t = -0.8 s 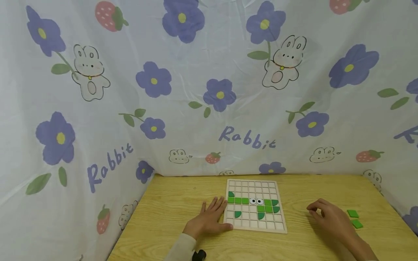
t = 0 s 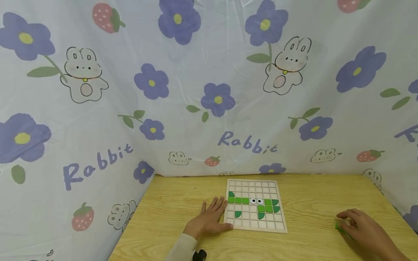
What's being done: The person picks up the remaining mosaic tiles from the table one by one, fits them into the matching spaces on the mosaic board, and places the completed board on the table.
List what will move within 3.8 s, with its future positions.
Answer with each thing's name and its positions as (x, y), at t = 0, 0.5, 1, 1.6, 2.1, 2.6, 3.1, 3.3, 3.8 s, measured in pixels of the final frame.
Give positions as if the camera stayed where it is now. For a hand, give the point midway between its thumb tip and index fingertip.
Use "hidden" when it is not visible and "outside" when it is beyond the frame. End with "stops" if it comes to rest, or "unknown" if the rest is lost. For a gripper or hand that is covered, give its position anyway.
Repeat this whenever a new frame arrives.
light green square tile: (339, 226) (340, 231) (339, 233) (335, 229) (322, 222) (305, 217) (288, 215) (279, 214) (268, 210)
right hand: (326, 219) (327, 228) (327, 229) (324, 226) (314, 221) (297, 215) (279, 213) (272, 212) (260, 209)

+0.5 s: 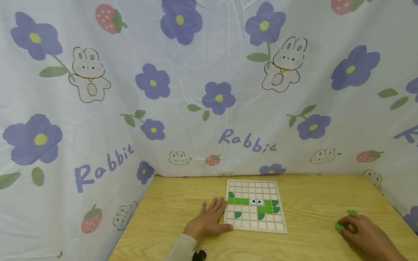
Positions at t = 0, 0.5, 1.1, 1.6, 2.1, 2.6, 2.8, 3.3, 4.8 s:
light green square tile: (340, 226) (339, 228) (335, 225) (322, 218) (305, 213) (288, 211) (280, 210) (269, 206) (252, 210)
right hand: (328, 226) (327, 227) (324, 224) (314, 218) (297, 213) (280, 211) (273, 210) (261, 207) (246, 210)

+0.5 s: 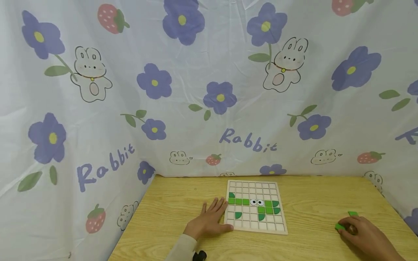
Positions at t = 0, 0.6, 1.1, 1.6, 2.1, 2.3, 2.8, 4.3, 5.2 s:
light green square tile: (340, 227) (336, 223) (323, 217) (306, 212) (289, 209) (281, 209) (270, 205) (253, 209) (253, 209)
right hand: (327, 226) (324, 222) (314, 217) (297, 212) (280, 210) (274, 209) (262, 207) (246, 209) (249, 208)

